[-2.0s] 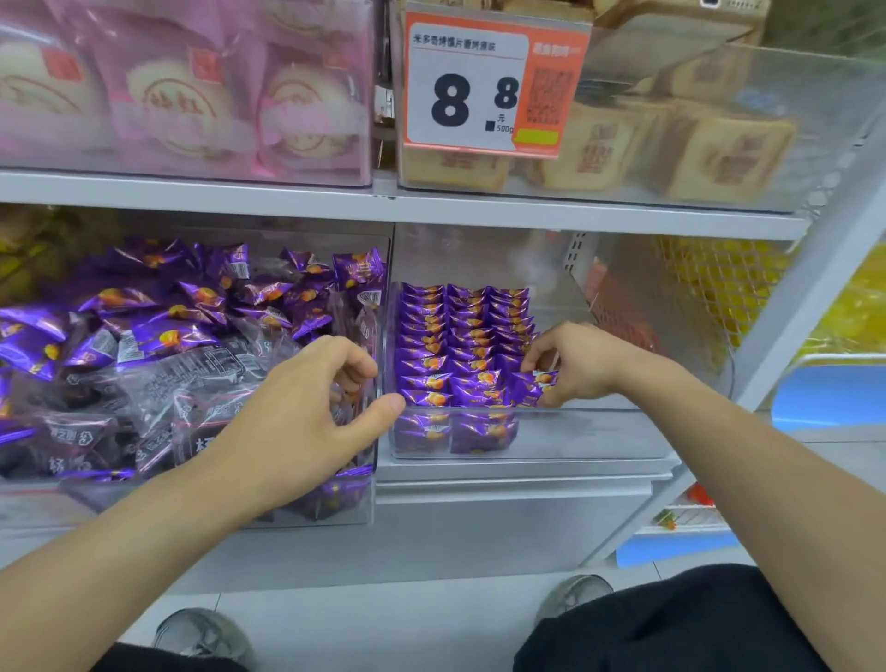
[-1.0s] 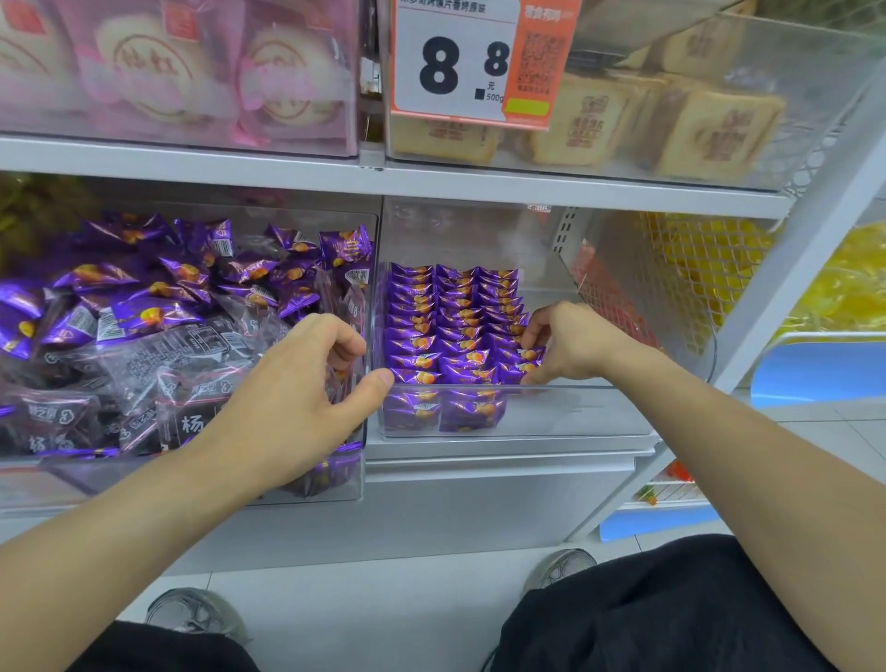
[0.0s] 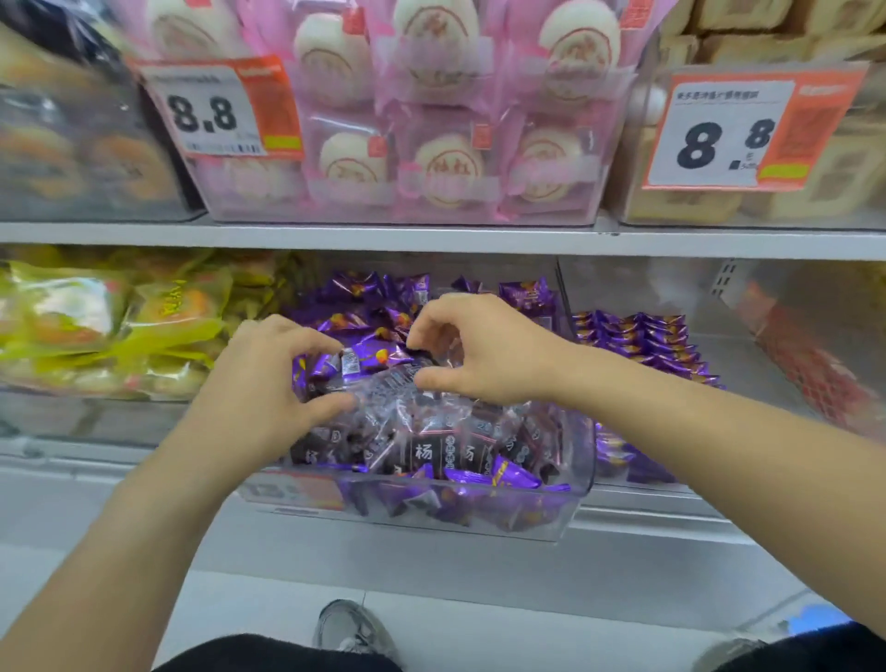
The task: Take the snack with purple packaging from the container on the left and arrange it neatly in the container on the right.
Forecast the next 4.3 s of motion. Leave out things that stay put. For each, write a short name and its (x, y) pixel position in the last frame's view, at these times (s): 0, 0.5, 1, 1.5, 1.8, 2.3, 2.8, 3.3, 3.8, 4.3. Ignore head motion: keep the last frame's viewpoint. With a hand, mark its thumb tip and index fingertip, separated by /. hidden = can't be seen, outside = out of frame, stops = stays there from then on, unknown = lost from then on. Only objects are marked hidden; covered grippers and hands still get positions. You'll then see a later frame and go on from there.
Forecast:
purple snack packet: (300, 374) (274, 405) (300, 385) (446, 352) (566, 340) (620, 331) (629, 336) (620, 324) (688, 321) (726, 314)
purple snack packet: (294, 362) (294, 362) (342, 365) (516, 325) (623, 338) (690, 353) (676, 359) (676, 363) (669, 357) (686, 348)
left hand: (352, 408)/(340, 352) (313, 419)/(297, 377) (333, 391)/(336, 402) (433, 338)/(449, 364) (544, 358)/(544, 341) (608, 388)/(601, 349) (620, 377)/(604, 359) (603, 363)/(591, 335) (656, 402)/(662, 343) (678, 360)/(682, 328)
right hand: (420, 378)/(416, 350) (307, 391)/(295, 322) (343, 368)/(323, 358) (536, 330)/(514, 316) (640, 364)/(613, 329) (717, 382)/(665, 333) (691, 379)/(655, 349) (694, 361)/(652, 326) (686, 375)/(675, 349) (739, 382)/(679, 332)

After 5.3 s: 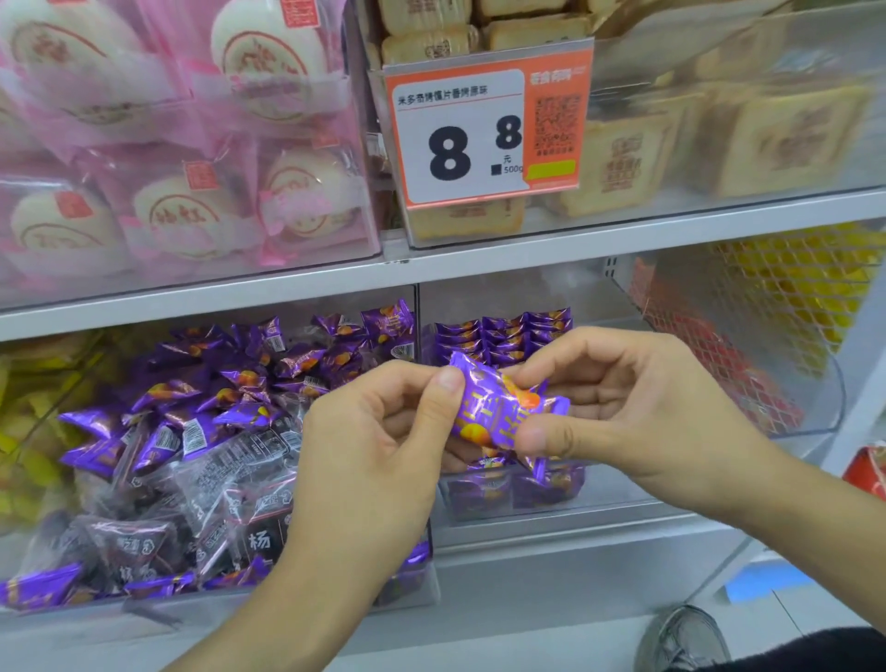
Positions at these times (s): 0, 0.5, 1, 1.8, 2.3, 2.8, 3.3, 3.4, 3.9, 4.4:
purple snack packet: (485, 409) (528, 435) (568, 390) (610, 456) (606, 472) (607, 471) (602, 465) (602, 465) hidden hidden
purple snack packet: (504, 410) (547, 443) (579, 388) (612, 446) (609, 477) (610, 479) (607, 477) (607, 477) hidden hidden
purple snack packet: hidden hidden hidden hidden hidden hidden hidden hidden (222, 421) (163, 464)
left hand: (458, 370)/(477, 395) (493, 392)/(509, 411) (479, 457)/(453, 380) (447, 458)/(442, 411) (450, 457)/(443, 414) (451, 458)/(443, 412) (448, 451)/(423, 391) (403, 434)/(384, 388) (104, 574)/(89, 483) (10, 587)/(53, 563)
right hand: (533, 460)/(519, 394) (530, 473)/(505, 398) (575, 424)/(547, 367) (638, 487)/(609, 431) (625, 439)/(617, 436) (629, 476)/(630, 436) (603, 393)/(615, 364) (546, 377)/(551, 360) (217, 439)/(209, 405) (166, 463)/(175, 444)

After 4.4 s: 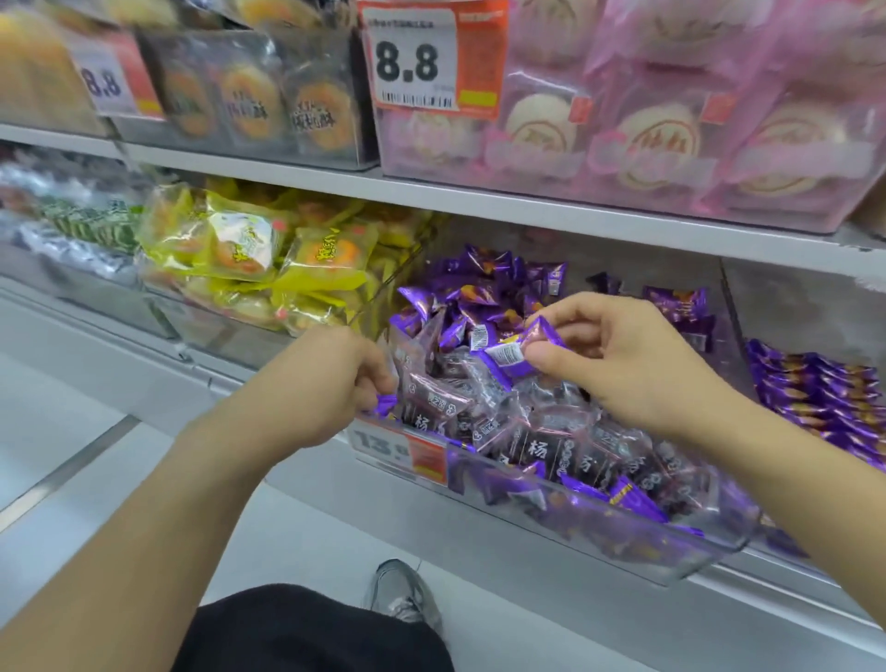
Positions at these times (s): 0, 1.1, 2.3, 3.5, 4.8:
purple snack packet: (383, 405) (773, 397) outside outside outside
purple snack packet: (518, 352) outside outside outside outside
left hand: (361, 392)/(387, 389) (798, 391)/(772, 404) (851, 373)/(875, 380) outside outside
right hand: (524, 352)/(529, 340) (849, 429)/(844, 357) outside (885, 421)/outside (882, 419)/outside

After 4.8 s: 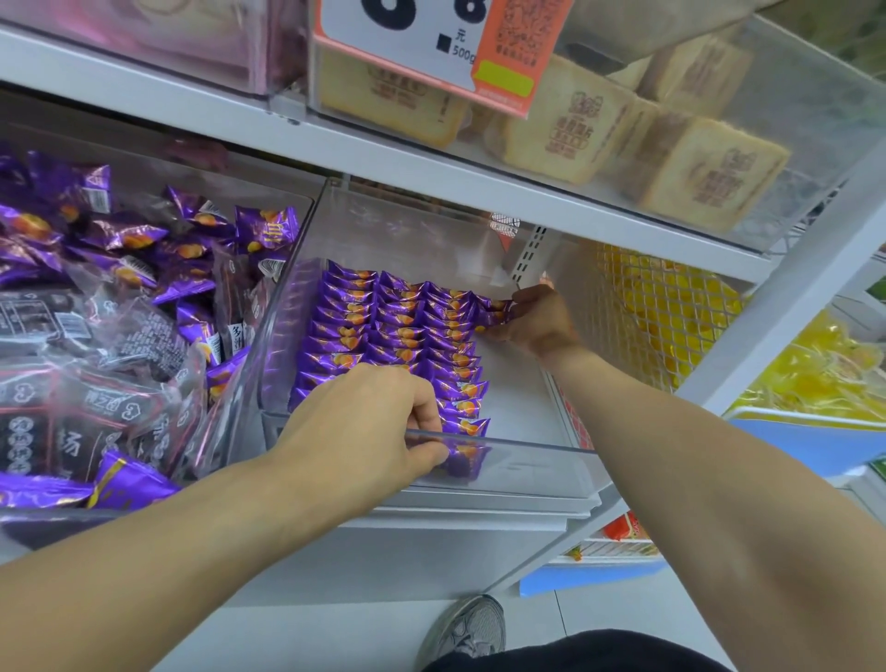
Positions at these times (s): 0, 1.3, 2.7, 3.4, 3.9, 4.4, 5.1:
purple snack packet: hidden hidden outside outside (128, 292) (187, 292) (174, 272)
purple snack packet: hidden hidden (2, 248) (65, 261) (203, 237) (239, 283) (292, 301)
left hand: (452, 442)/(427, 437) (186, 298)/(180, 307) outside outside (108, 277)/(174, 289) (204, 303)/(250, 292) (155, 255)/(212, 276)
right hand: (469, 334)/(510, 306) (284, 333)/(307, 331) outside/(3, 233) (125, 265)/(48, 251) (255, 264)/(213, 211) (287, 310)/(318, 215) (299, 348)/(292, 304)

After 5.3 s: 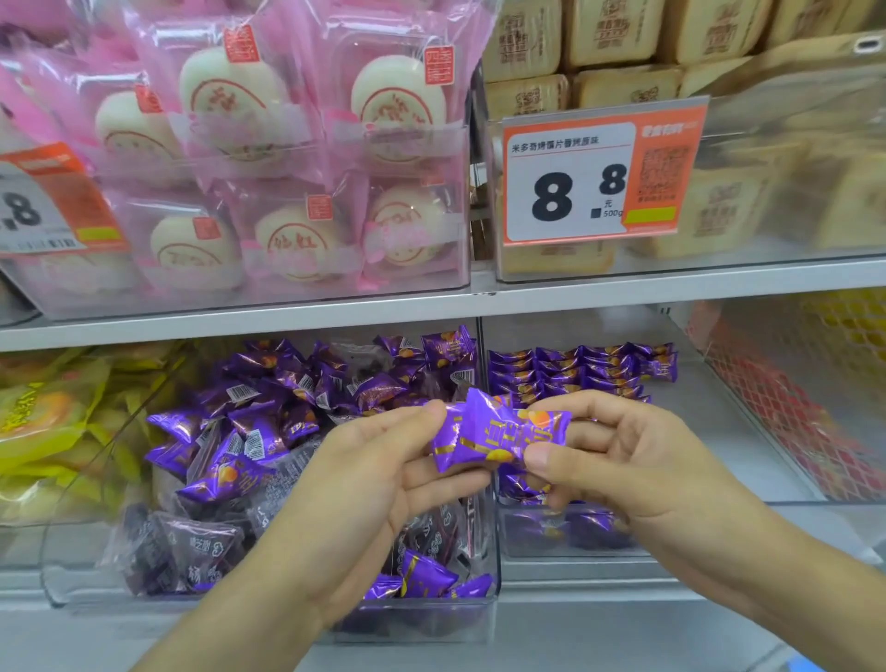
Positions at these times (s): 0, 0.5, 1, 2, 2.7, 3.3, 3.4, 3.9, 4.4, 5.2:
purple snack packet: (460, 436) (516, 420) (638, 434) (697, 379) (665, 375) (667, 377) (659, 384) stops
purple snack packet: (509, 431) (556, 435) (663, 438) (703, 384) (670, 382) (672, 384) (662, 394) stops
purple snack packet: hidden hidden hidden hidden hidden hidden hidden (382, 407) (367, 401) (281, 425)
left hand: (444, 411)/(483, 430) (534, 461)/(535, 405) (604, 440)/(611, 413) (678, 514)/(647, 511) (667, 506)/(642, 504) (671, 507)/(643, 504) (671, 508)/(643, 504) (567, 428)/(562, 441) (386, 420)/(373, 375) (252, 363)/(295, 422)
right hand: (534, 473)/(522, 432) (558, 471)/(571, 448) (634, 511)/(605, 386) (675, 392)/(676, 368) (653, 406)/(675, 365) (656, 399)/(671, 365) (663, 395)/(676, 360) (565, 416)/(563, 414) (405, 409)/(411, 378) (381, 371)/(380, 372)

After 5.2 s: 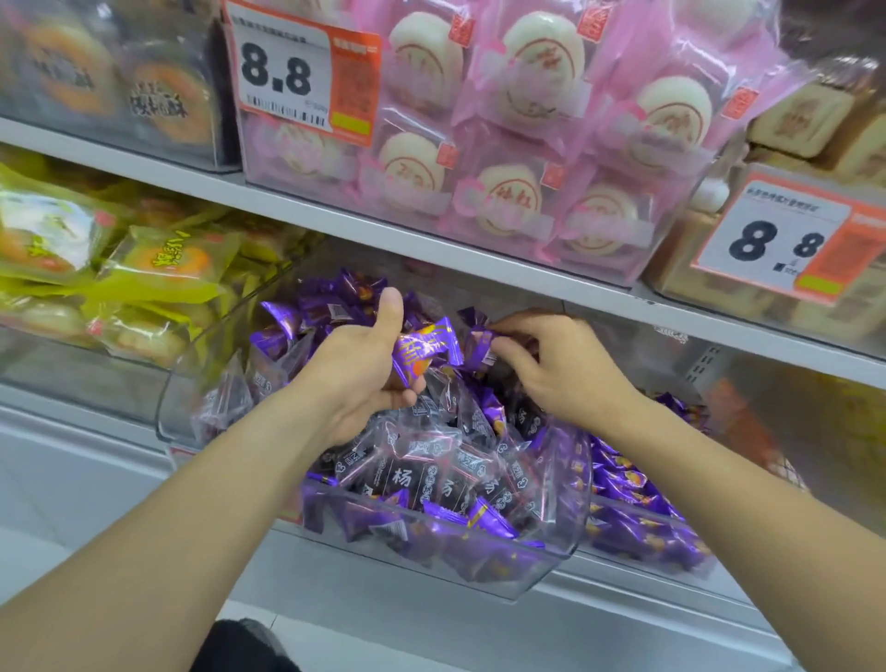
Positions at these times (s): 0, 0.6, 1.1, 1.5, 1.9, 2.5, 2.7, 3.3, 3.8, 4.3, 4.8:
purple snack packet: (425, 349) (543, 407) (593, 400) (606, 420) (615, 423) (633, 397) (630, 397) (687, 402) (830, 435) (739, 449) (710, 459)
purple snack packet: (479, 348) (571, 417) (654, 433) (675, 412) (649, 439) (653, 424) (653, 424) (650, 421) (782, 444) (727, 452) (701, 466)
left hand: (398, 287)/(415, 353) (552, 362)/(555, 414) (583, 383)/(585, 412) (614, 412)/(593, 406) (608, 400)/(610, 414) (613, 384)/(622, 383) (612, 378)/(622, 381) (657, 383)/(676, 391) (783, 429)/(789, 418) (705, 542)/(704, 535) (705, 538)/(701, 535)
right hand: (495, 336)/(487, 337) (599, 413)/(575, 423) (675, 400)/(634, 435) (671, 459)/(657, 389) (670, 475)/(657, 403) (652, 442)/(646, 389) (677, 455)/(661, 408) (678, 443)/(657, 393) (763, 473)/(734, 425) (726, 472)/(732, 457) (696, 475)/(709, 459)

